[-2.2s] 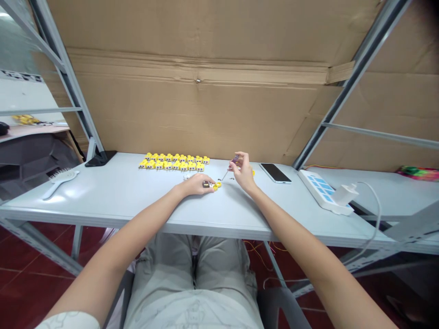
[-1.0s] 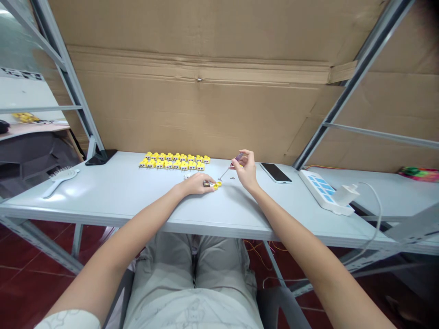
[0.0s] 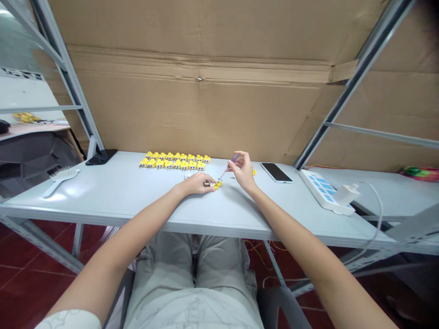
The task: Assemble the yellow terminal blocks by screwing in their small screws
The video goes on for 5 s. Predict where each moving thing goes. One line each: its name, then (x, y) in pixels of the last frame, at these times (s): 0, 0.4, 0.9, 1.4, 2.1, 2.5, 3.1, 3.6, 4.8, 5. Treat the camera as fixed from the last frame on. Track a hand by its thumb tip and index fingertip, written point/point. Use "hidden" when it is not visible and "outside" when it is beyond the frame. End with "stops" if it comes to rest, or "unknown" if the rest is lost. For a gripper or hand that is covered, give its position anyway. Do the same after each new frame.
right hand: (228, 161)/(234, 153) (229, 161)/(235, 153) (229, 161)/(236, 153) (229, 160)/(235, 152) (226, 162)/(227, 148) (224, 163)/(225, 149) (224, 163)/(227, 149) (223, 164)/(226, 150) stops

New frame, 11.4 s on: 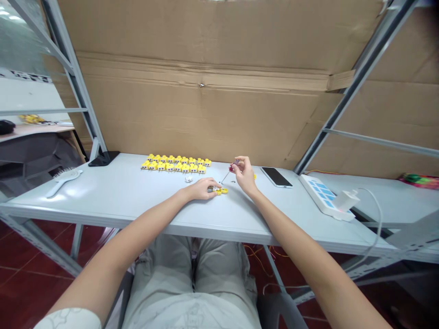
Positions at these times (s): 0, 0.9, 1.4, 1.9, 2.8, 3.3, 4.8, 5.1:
yellow and white terminal block: (219, 191) (211, 187) (211, 188) (210, 188) (212, 187) (213, 188) (218, 191) (219, 190)
left hand: (217, 194)/(223, 189) (212, 184)/(216, 181) (211, 186)/(211, 187) (211, 186)/(211, 187) (212, 186)/(214, 185) (212, 187)/(218, 185) (220, 196)/(218, 189) (221, 195)/(221, 189)

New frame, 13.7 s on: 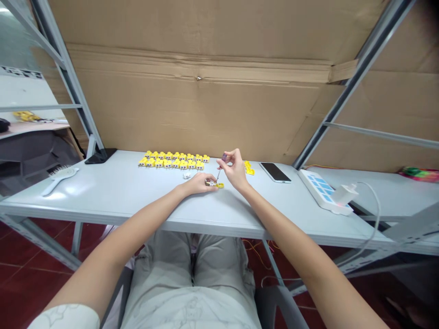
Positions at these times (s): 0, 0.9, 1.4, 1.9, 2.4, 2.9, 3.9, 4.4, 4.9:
small purple-handled screwdriver: (220, 168) (220, 168) (221, 168) (220, 169) (221, 168) (231, 164) (245, 178) stops
yellow plastic terminal cover: hidden hidden hidden hidden hidden hidden (240, 162) (230, 162) (212, 167)
left hand: (218, 190)/(216, 184) (218, 189)/(217, 184) (217, 189)/(216, 184) (217, 189)/(217, 184) (217, 190)/(217, 184) (218, 190)/(217, 184) (217, 189)/(217, 183) (216, 186)/(216, 180) (214, 175)/(212, 171)
right hand: (217, 160)/(225, 157) (221, 158)/(222, 154) (220, 158)/(224, 155) (219, 160)/(221, 157) (220, 161)/(223, 156) (230, 156)/(238, 152) (244, 163)/(243, 162) (235, 163)/(232, 164) (216, 174)/(215, 176)

